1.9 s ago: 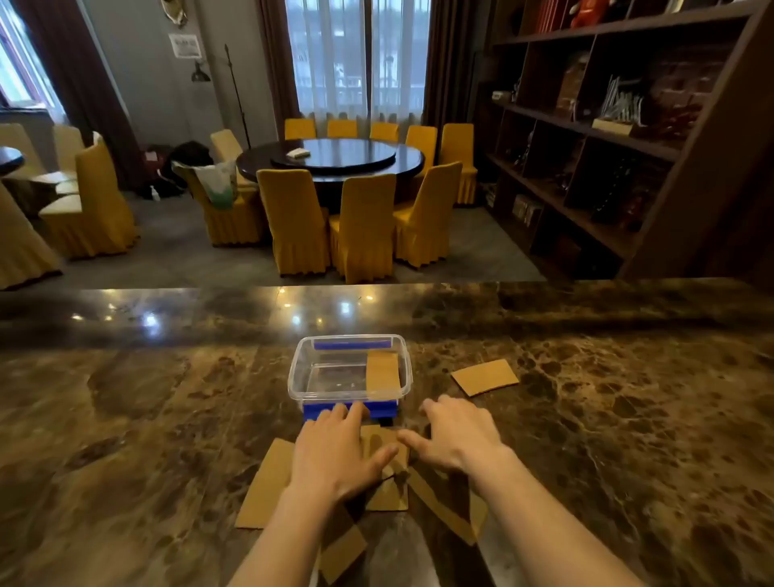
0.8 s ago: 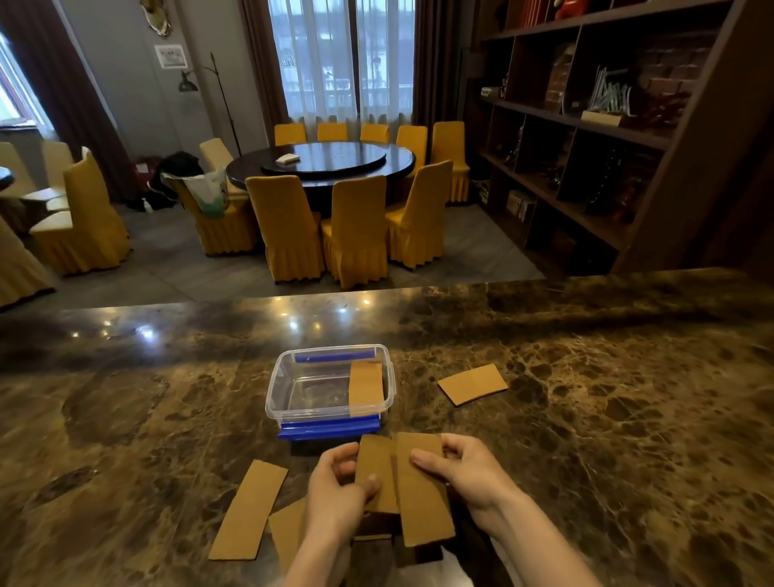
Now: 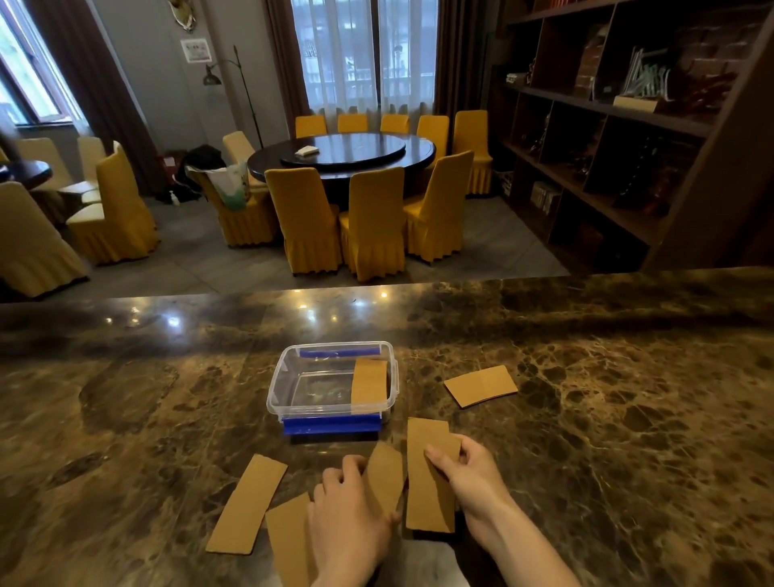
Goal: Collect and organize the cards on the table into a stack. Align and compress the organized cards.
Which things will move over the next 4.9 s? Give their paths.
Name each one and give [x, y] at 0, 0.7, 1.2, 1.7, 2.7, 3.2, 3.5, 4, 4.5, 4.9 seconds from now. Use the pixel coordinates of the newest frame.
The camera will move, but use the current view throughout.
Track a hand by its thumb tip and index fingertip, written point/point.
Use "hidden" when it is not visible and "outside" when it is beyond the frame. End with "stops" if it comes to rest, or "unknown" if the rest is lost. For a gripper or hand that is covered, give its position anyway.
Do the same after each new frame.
stack of brown cardboard cards: [431, 474] [413, 464] [390, 479] [361, 477] [297, 431] [442, 382] [497, 359] [490, 373] [496, 376] [506, 385]
brown cardboard card: [290, 539] [309, 524] [321, 515] hidden hidden hidden hidden hidden hidden hidden
left hand: [405, 508]/[367, 458] [353, 463]/[338, 444] [331, 499]/[315, 454] [301, 456]/[291, 437] [307, 441]/[282, 407] [449, 402]/[425, 367] [490, 373]/[469, 345] [487, 389]/[466, 358] [490, 398]/[477, 372] [501, 405]/[493, 377]
right hand: [425, 447]/[431, 438] [408, 438]/[413, 430] [384, 454]/[387, 443] [363, 453]/[371, 440] [315, 421]/[321, 406] [449, 375]/[463, 355] [504, 360]/[513, 350] [496, 368]/[509, 367] [504, 366]/[512, 364] [513, 360]/[516, 382]

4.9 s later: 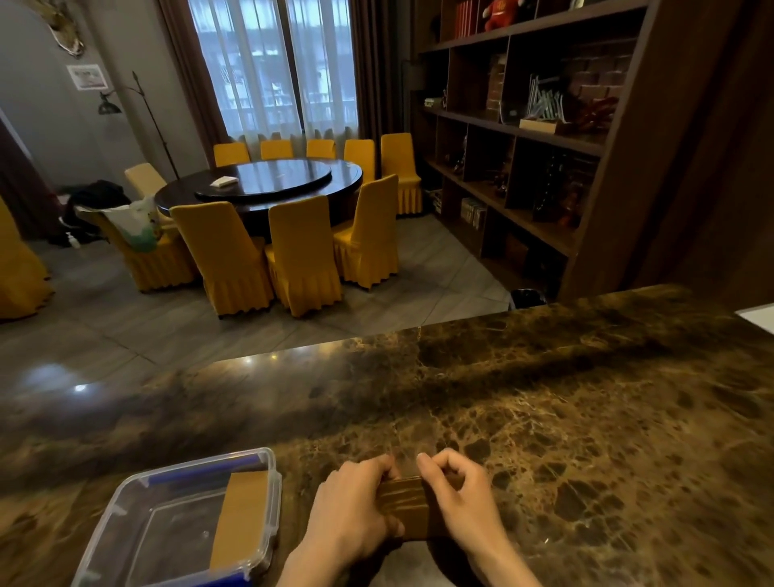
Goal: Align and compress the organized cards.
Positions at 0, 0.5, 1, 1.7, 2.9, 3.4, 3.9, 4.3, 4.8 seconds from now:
stack of brown cardboard cards: [409, 506] [413, 521] [418, 523] [416, 528] [414, 503] [423, 488] [423, 495] [422, 492] [412, 499]
left hand: [409, 526]/[398, 485] [380, 485]/[379, 482] [366, 481]/[378, 476] [368, 486]/[389, 479] [424, 517]/[418, 494] [403, 466]/[416, 489] [401, 471]/[412, 495] [454, 485]/[462, 521] [413, 517]/[407, 488]
right hand: [421, 457]/[425, 489] [437, 461]/[428, 498] [445, 463]/[435, 498] [440, 471]/[442, 506] [433, 456]/[422, 489] [427, 457]/[405, 453] [428, 460]/[428, 459] [428, 461]/[410, 453] [430, 454]/[408, 480]

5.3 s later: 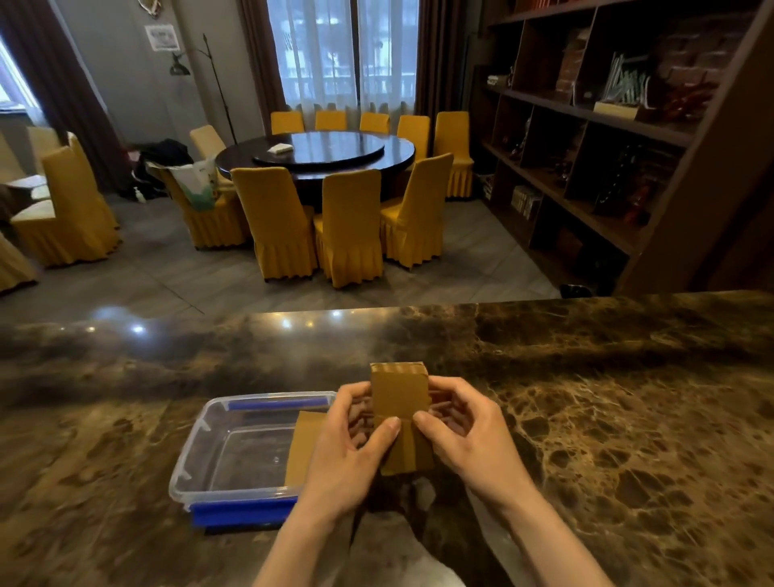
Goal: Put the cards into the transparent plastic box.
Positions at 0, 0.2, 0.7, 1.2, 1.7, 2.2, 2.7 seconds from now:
stack of brown cardboard cards: [400, 415] [336, 393] [256, 418] [264, 439] [270, 442] stops
left hand: [395, 419]/[384, 388] [326, 393]/[310, 365] [252, 411]/[233, 393] [259, 438]/[241, 415] [265, 441]/[239, 414] [267, 448]/[250, 422] [262, 439]/[250, 416]
right hand: [415, 416]/[418, 384] [349, 389]/[354, 358] [265, 404]/[279, 381] [272, 432]/[284, 410] [274, 440]/[286, 422] [277, 445]/[291, 416] [275, 442]/[290, 410]

